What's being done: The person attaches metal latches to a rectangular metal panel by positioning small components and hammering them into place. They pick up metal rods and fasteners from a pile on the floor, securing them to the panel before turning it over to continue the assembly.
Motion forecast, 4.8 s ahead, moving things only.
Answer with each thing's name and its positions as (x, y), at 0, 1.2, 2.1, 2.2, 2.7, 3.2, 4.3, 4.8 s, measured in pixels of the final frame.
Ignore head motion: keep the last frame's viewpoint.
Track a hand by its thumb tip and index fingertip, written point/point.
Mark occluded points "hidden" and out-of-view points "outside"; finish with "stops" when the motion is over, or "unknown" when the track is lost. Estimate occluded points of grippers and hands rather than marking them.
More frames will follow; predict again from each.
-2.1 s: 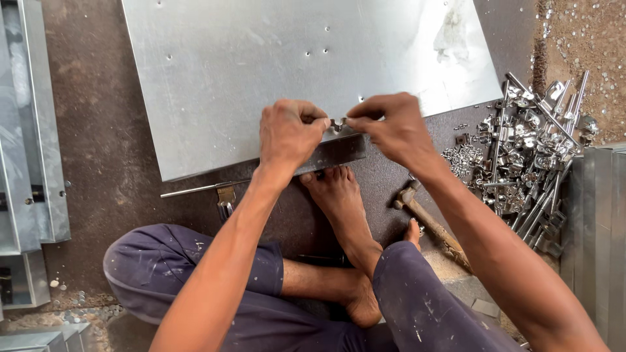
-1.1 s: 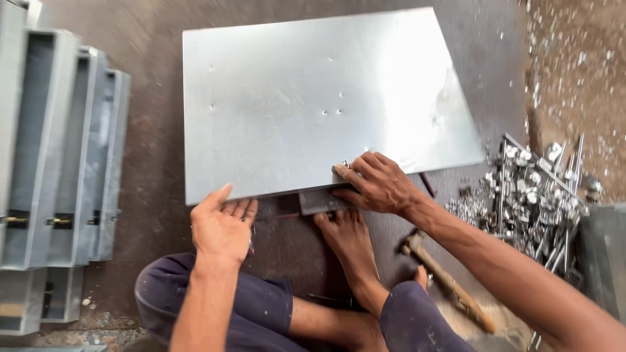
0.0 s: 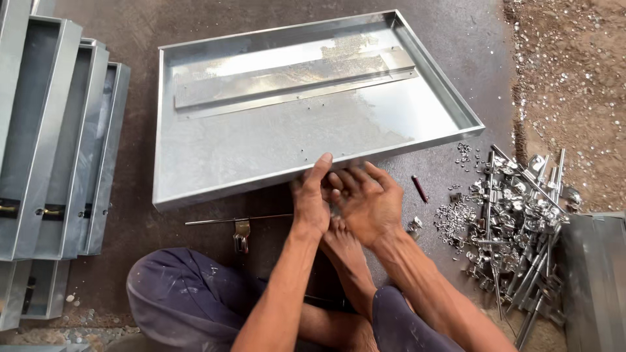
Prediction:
rectangular sheet metal panel: (298, 106) (288, 131) (283, 138) (284, 143) (284, 143) (298, 138) (304, 119) (314, 116)
wooden-handled hammer: (415, 262) (415, 262) (363, 220) (366, 219) (363, 220) (380, 167) (385, 190) (395, 187)
left hand: (327, 162)/(323, 160) (325, 211)/(324, 206) (312, 211)/(306, 197) (314, 214)/(309, 201) (313, 216)/(305, 196) (306, 203)/(303, 195) (325, 193)/(318, 185) (323, 193)/(313, 179)
right hand: (369, 165)/(344, 161) (395, 186)/(394, 189) (383, 255)/(381, 251) (382, 255)/(383, 256) (389, 257)/(390, 257) (381, 210)/(404, 216) (395, 233)/(399, 238) (409, 241)/(406, 244)

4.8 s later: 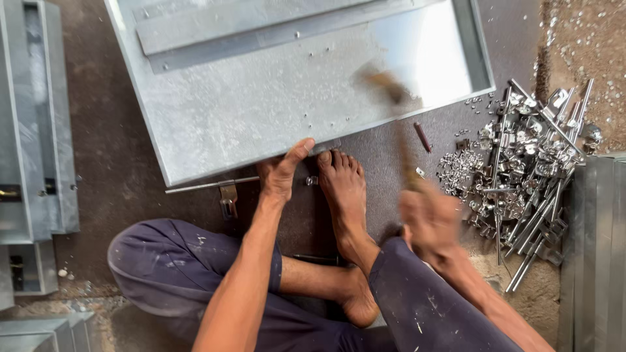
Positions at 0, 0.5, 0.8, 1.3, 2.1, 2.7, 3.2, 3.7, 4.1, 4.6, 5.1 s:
rectangular sheet metal panel: (293, 49) (285, 54) (299, 44) (316, 44) (316, 44) (316, 44) (316, 44) (331, 37) outside outside outside
wooden-handled hammer: (403, 142) (409, 176) (422, 195) (430, 176) (430, 176) (430, 176) (430, 176) (430, 176) (430, 176) (430, 176) hidden
metal latch staple plate: hidden hidden hidden hidden (397, 152) (394, 150) (398, 161) (387, 158) (368, 14) outside outside
left hand: (310, 148)/(299, 131) (307, 157)/(302, 144) (307, 144)/(297, 143) (421, 168)/(426, 168) (394, 159)/(392, 154) (392, 162)/(393, 158) (393, 164)/(395, 157) (330, 126)/(339, 108) outside outside outside
right hand: (413, 200)/(406, 201) (386, 206)/(392, 208) (416, 235)/(424, 221) (455, 162)/(463, 155) (414, 161)/(414, 158) (407, 163)/(411, 151) (409, 163)/(407, 153) (403, 164)/(396, 149) (384, 41)/(384, 19) outside outside

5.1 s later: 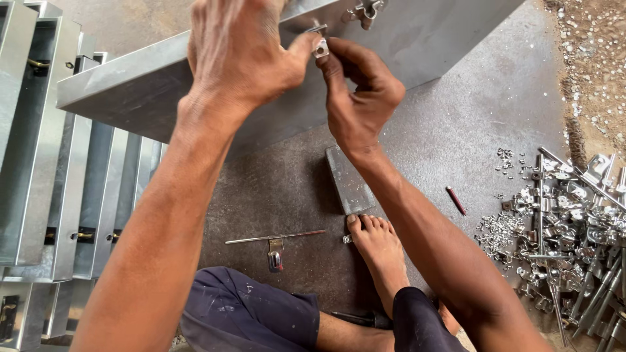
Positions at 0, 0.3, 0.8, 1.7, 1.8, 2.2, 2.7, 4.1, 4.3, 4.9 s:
rectangular sheet metal panel: (293, 59) (291, 70) (345, 136) (322, 160) (324, 160) (343, 157) (345, 161) (358, 155) (354, 129) (350, 142)
wooden-handled hammer: hidden hidden hidden (416, 255) (419, 256) (418, 269) (384, 239) (446, 280) (446, 280) (424, 258)
steel anvil block: (350, 180) (350, 180) hidden hidden hidden hidden hidden hidden (351, 233) (291, 233)
metal bolt guide bracket: (366, 13) (366, 36) hidden hidden hidden hidden hidden hidden hidden hidden
metal latch staple plate: (320, 45) (321, 66) hidden hidden hidden hidden hidden hidden hidden hidden
left hand: (309, 38)/(288, 3) (313, 58)/(304, 12) (346, 229)/(343, 216) (347, 238)/(348, 234) (348, 239)/(344, 231) (342, 242)/(342, 235) (344, 244)/(346, 235) (340, 205)/(349, 196) (317, 158)/(330, 154) (330, 211)/(340, 229)
right hand: (324, 53)/(330, 41) (325, 86)/(336, 65) (378, 185)/(376, 191) (423, 263)/(437, 249) (432, 276)/(446, 261) (443, 315)/(443, 299) (406, 276)/(416, 287) (372, 227)/(380, 209) (318, 202)/(321, 183) (373, 218)/(370, 205)

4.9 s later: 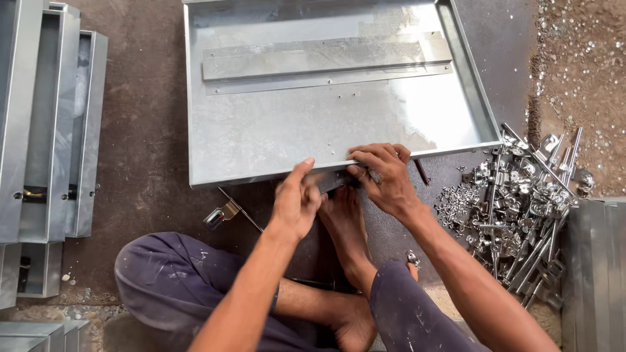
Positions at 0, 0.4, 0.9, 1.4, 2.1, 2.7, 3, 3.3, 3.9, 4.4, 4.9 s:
rectangular sheet metal panel: (333, 88) (328, 83) (320, 79) (323, 86) (323, 104) outside (307, 17) (336, 59) (322, 100) stops
wooden-handled hammer: (401, 210) (388, 200) (362, 186) (481, 207) (403, 222) (366, 163) (366, 163) (366, 163) (366, 163) (366, 163) hidden
latch bolt rod with hasp: (235, 205) (235, 205) (235, 205) (235, 205) (235, 205) (235, 205) (235, 205) (223, 189) (219, 182) (279, 183) (266, 201)
metal bolt guide bracket: hidden hidden hidden hidden hidden hidden outside (234, 46) (261, 83) stops
metal latch staple plate: hidden hidden hidden hidden hidden hidden hidden (252, 69) (274, 105) stops
metal bolt guide bracket: hidden hidden hidden hidden hidden hidden hidden hidden (418, 259) (414, 251) (378, 174)
left hand: (311, 162)/(319, 181) (208, 119)/(192, 131) (235, 154)/(209, 148) (239, 162)/(212, 161) (244, 168)/(203, 154) (234, 28)/outside (187, 21)/(203, 34) (211, 170)/(204, 158) (207, 182)/(218, 176) (268, 178)/(273, 185) (272, 199)/(275, 194)
right hand: (352, 171)/(350, 158) (409, 220)/(421, 207) (389, 227)/(384, 229) (398, 231)/(395, 238) (418, 254)/(425, 260) (354, 192)/(359, 170) (342, 196)/(336, 154) (389, 158)/(378, 148) (427, 247)/(426, 246) (423, 262)/(420, 245) (384, 191)/(382, 179)

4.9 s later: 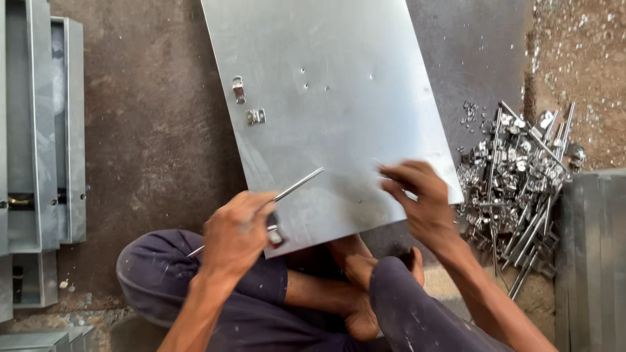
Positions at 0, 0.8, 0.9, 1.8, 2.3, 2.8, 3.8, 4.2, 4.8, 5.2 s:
latch bolt rod with hasp: (262, 208) (285, 172) (275, 173) (267, 175) (257, 185) (242, 212) (295, 188) (269, 183) (285, 165) (320, 160)
metal bolt guide bracket: (381, 169) (341, 157) (332, 160) (331, 164) (322, 162) (300, 169) (351, 163) (351, 160) (342, 159) (369, 167)
left hand: (268, 205)/(271, 198) (346, 164)/(342, 150) (336, 167)/(334, 154) (318, 171)/(327, 148) (302, 167)/(320, 153) (289, 175)/(304, 155) (326, 177)/(326, 159) (288, 174)/(300, 166) (318, 166)/(326, 152) (358, 164)/(367, 152)
right hand: (388, 187)/(386, 174) (461, 125)/(467, 119) (458, 124)/(462, 121) (454, 121)/(460, 124) (457, 123)/(462, 124) (443, 121)/(438, 120) (369, 164)/(354, 159) (372, 159)/(355, 154) (362, 160)/(347, 154) (378, 142)/(378, 137)

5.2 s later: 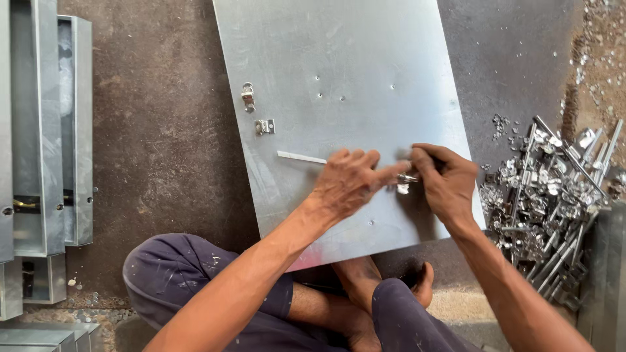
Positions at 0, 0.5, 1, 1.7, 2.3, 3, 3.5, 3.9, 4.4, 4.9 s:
rectangular sheet metal panel: (342, 112) (342, 112) (342, 112) (342, 112) (342, 112) (342, 112) (343, 99) (349, 98) (398, 83) (489, 41)
latch bolt rod with hasp: (350, 167) (333, 93) (316, 82) (275, 84) (276, 82) (278, 89) (284, 91) (287, 90) (372, 28) (452, 185)
metal bolt guide bracket: (248, 97) (248, 97) (248, 97) (248, 97) (248, 97) (248, 97) (248, 97) (255, 92) (318, 13) hidden
metal latch staple plate: (265, 126) (265, 126) (265, 126) (265, 126) (265, 126) (265, 126) (265, 126) (270, 122) (342, 88) hidden
metal bolt guide bracket: (403, 180) (395, 89) (369, 70) (320, 74) (321, 72) (321, 80) (325, 81) (326, 80) (408, 23) hidden
left hand: (393, 177)/(403, 164) (385, 95)/(395, 83) (354, 74)/(360, 71) (319, 81)/(317, 77) (319, 77)/(317, 70) (215, 104)/(206, 95) (246, 125)/(246, 113) (265, 139)/(260, 117) (330, 169)/(326, 59) (389, 170)/(460, 152)
right hand: (415, 154)/(415, 147) (438, 153)/(433, 149) (430, 156)/(426, 148) (334, 58)/(332, 59) (327, 59)/(326, 62) (343, 75)/(352, 75) (335, 88)/(350, 73) (334, 90)/(346, 68) (431, 32)/(420, 2) (458, 132)/(436, 120)

